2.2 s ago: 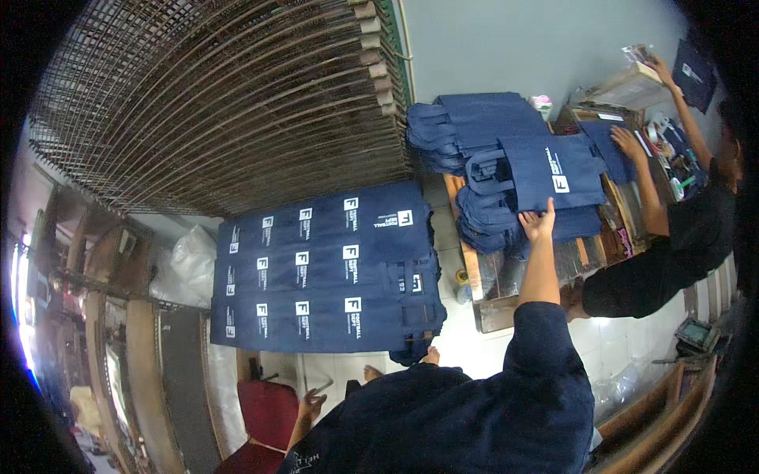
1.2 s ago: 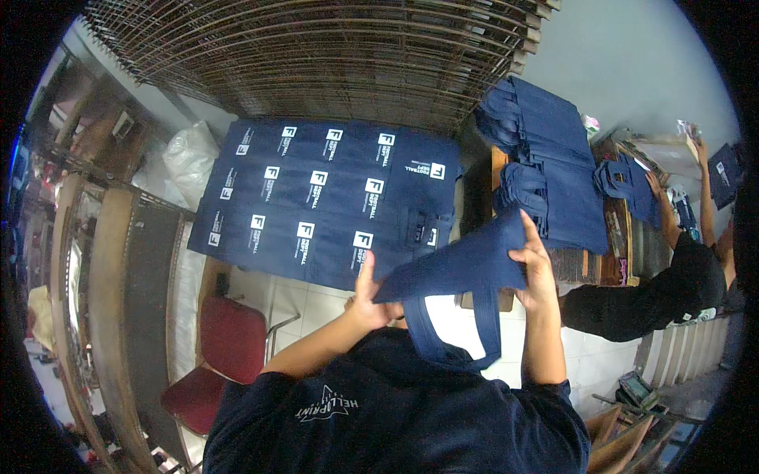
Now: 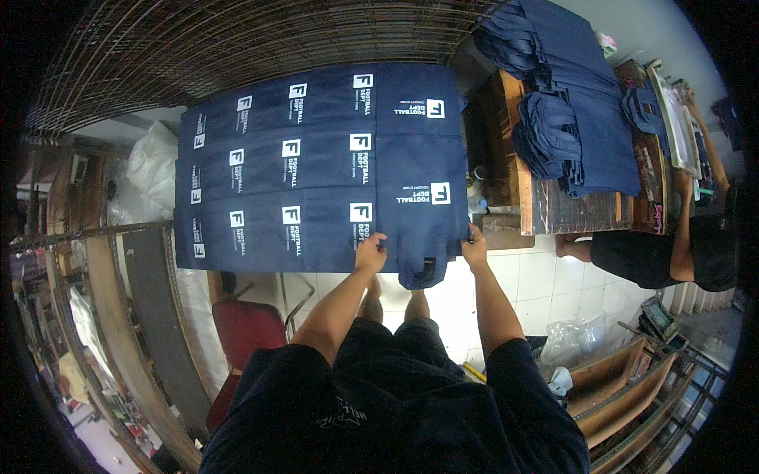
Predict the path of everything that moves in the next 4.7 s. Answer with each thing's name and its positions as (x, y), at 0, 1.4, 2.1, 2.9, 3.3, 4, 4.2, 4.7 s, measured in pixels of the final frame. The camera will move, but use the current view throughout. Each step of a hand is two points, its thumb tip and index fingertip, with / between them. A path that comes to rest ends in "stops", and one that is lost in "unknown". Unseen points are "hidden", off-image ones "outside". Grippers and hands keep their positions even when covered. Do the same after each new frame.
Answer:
wire drying rack shelf: hidden hidden (312, 30) (311, 161) (312, 169) (296, 168) stops
navy printed tote bag: hidden hidden (664, 122) (628, 171) (679, 217) (390, 321) (300, 342) (215, 201)
left hand: (384, 248)/(383, 237) (382, 245)/(376, 240) outside (316, 252)/(342, 259) (343, 249)/(358, 252) (328, 258)/(316, 262) (286, 267)/(276, 274) (213, 194)/(216, 197)
right hand: (463, 241)/(465, 223) (465, 242)/(473, 231) (606, 188)/(598, 187) (621, 196)/(617, 190) (703, 239)/(702, 228) (425, 272)/(420, 247) (411, 274)/(389, 276) (299, 173)/(315, 142)

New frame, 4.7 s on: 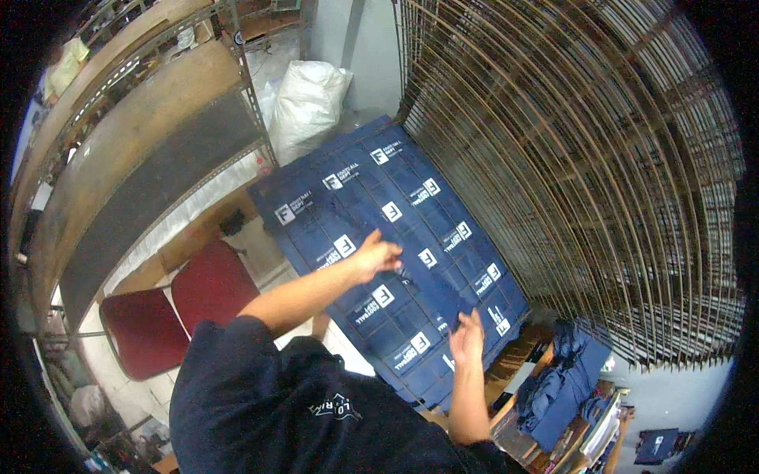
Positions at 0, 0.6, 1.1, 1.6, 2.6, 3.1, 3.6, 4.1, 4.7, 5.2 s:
navy printed tote bag: (417, 273) (387, 137) (389, 148) (388, 151) (391, 152) (386, 147) stops
navy printed tote bag: hidden hidden hidden hidden hidden (569, 395) (570, 415) (572, 411) (573, 451) (522, 410)
left hand: (400, 249)/(374, 233) (256, 279)/(246, 264) (231, 348)/(224, 345) (239, 336)/(233, 334) (228, 335)/(225, 332) (262, 338)/(259, 333) (284, 340)/(284, 329) (285, 350)/(287, 339) (498, 400)/(503, 423) (480, 352)/(495, 348)
right hand: (461, 315)/(471, 301) (395, 183)/(411, 175) (399, 195)/(412, 186) (397, 196)/(409, 189) (397, 188)/(414, 184) (432, 318)/(446, 313) (533, 419)/(540, 419) (552, 410)/(555, 408) (594, 464)/(594, 459) (577, 446)/(578, 416)

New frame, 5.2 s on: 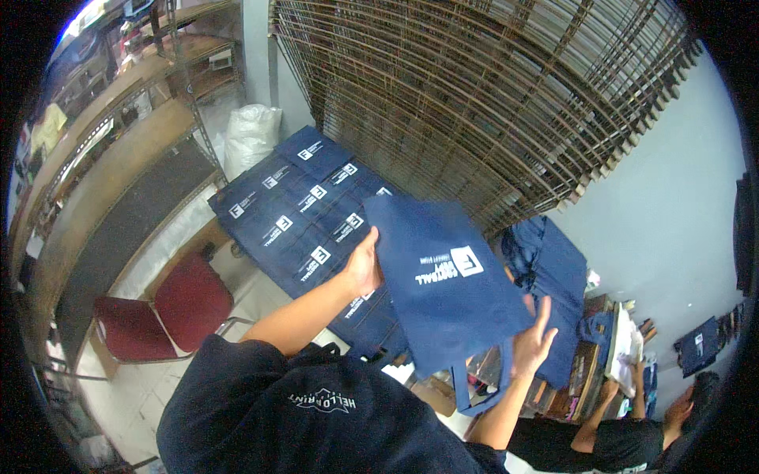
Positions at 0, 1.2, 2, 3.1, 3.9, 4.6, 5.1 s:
navy printed tote bag: (445, 275) (343, 169) (350, 174) stops
navy printed tote bag: hidden hidden hidden (546, 296) (569, 329) (564, 327) (571, 326)
left hand: (377, 226)/(404, 235) (314, 181)/(312, 180) (326, 186)/(315, 181) (323, 206)/(315, 201) (292, 308)/(289, 291) (294, 316)/(290, 299) (322, 318)/(319, 302)
right hand: (562, 328)/(548, 297) (424, 216)/(423, 211) (416, 202)/(418, 196) (385, 319)/(395, 311) (531, 362)/(539, 367) (547, 338)/(542, 340) (586, 338)/(587, 343)

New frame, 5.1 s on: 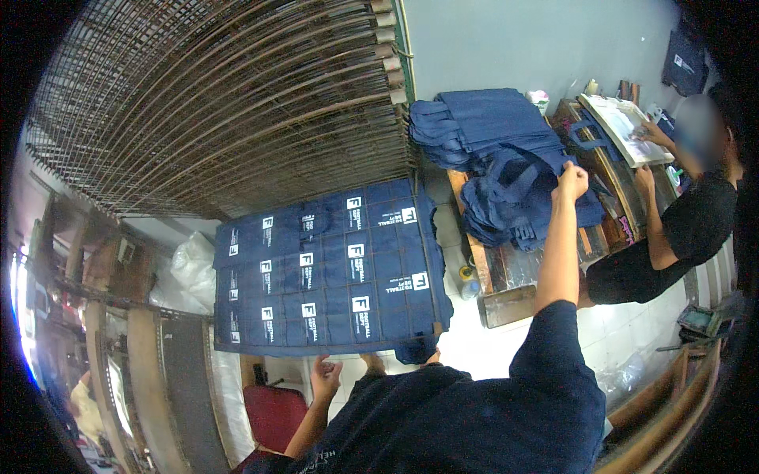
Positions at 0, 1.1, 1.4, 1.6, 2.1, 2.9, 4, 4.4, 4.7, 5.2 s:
navy printed tote bag: (534, 169) (320, 248) (276, 253) (263, 273) (252, 307) (242, 294) (259, 294) (265, 243) (300, 233) (302, 228)
left hand: (340, 366)/(328, 357) (242, 256)/(276, 229) (202, 271)/(231, 240) (197, 287)/(219, 260) (218, 313)/(234, 297) (221, 311)/(240, 301) (252, 301)/(264, 300) (259, 259)/(263, 261) (292, 257)/(290, 259) (296, 258)/(294, 262)
right hand: (561, 161)/(566, 164) (412, 327)/(414, 309) (386, 298)/(383, 291) (390, 293)/(394, 272) (371, 296)/(372, 287) (355, 268)/(354, 277) (349, 283)/(349, 265) (363, 202)/(360, 205) (386, 212)/(393, 208) (382, 205)/(398, 198)

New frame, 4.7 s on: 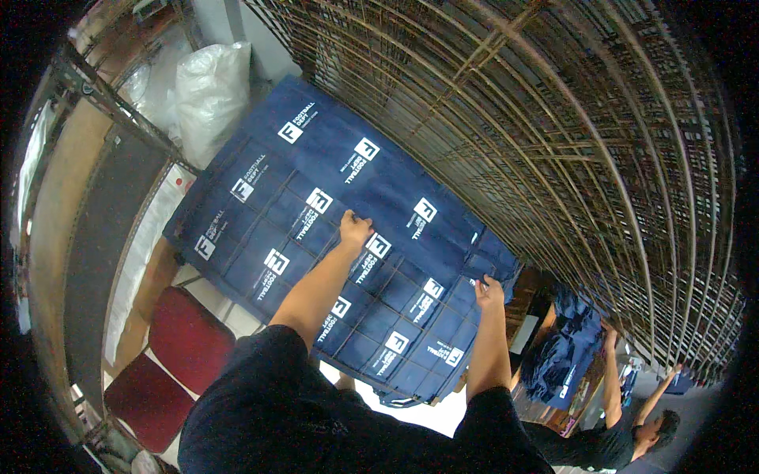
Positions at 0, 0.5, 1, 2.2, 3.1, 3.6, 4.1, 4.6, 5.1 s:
navy printed tote bag: (417, 224) (417, 212) (414, 210) (415, 204) stops
navy printed tote bag: (570, 374) (570, 374) (570, 374) (570, 381) (571, 456) (540, 462) (408, 434) (482, 320) (452, 249)
left hand: (369, 220)/(362, 214) (365, 215)/(356, 214) (357, 214)/(348, 211) (305, 341)/(298, 329) (507, 416)/(515, 433) (505, 450)/(523, 432) (377, 402)/(370, 387) (430, 329)/(422, 295) (262, 420)/(246, 410)
right hand: (486, 276)/(490, 274) (487, 263)/(498, 266) (491, 262)/(488, 258) (535, 399)/(549, 398) (607, 467)/(611, 462) outside (446, 445)/(450, 434) (504, 359)/(512, 353) (477, 287)/(480, 286)

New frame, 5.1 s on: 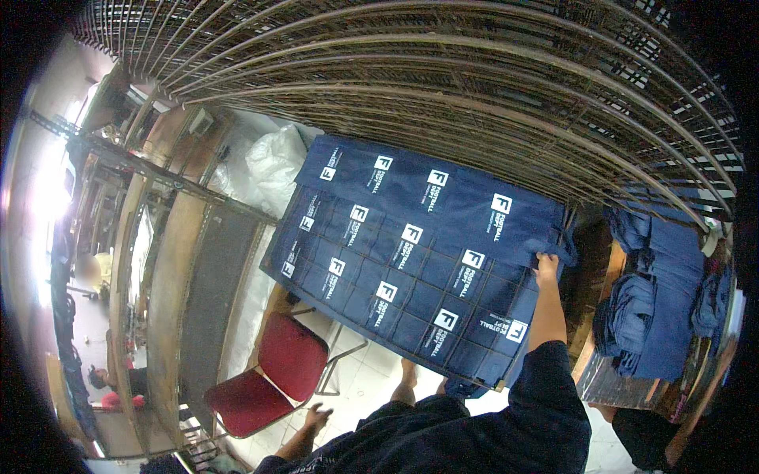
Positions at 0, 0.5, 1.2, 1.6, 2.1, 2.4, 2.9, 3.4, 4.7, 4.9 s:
navy printed tote bag: hidden hidden hidden (707, 309) (707, 302) (706, 311) (593, 371) (372, 316) (305, 214) (304, 212)
left hand: (334, 410)/(325, 403) (341, 422)/(332, 416) (341, 420)/(331, 412) (340, 409)/(332, 399) (326, 395)/(326, 387) (345, 384)/(338, 369) (547, 415)/(560, 381) (347, 308)/(355, 291) (281, 233)/(278, 229) (284, 233)/(279, 228)
right hand: (537, 252)/(544, 251) (531, 246)/(539, 243) (536, 248)/(561, 253) (557, 285)/(576, 281) (667, 331)/(665, 341) (684, 322)/(683, 317) (610, 371)/(606, 364) (470, 369)/(443, 356) (343, 258)/(351, 251) (343, 255)/(352, 249)

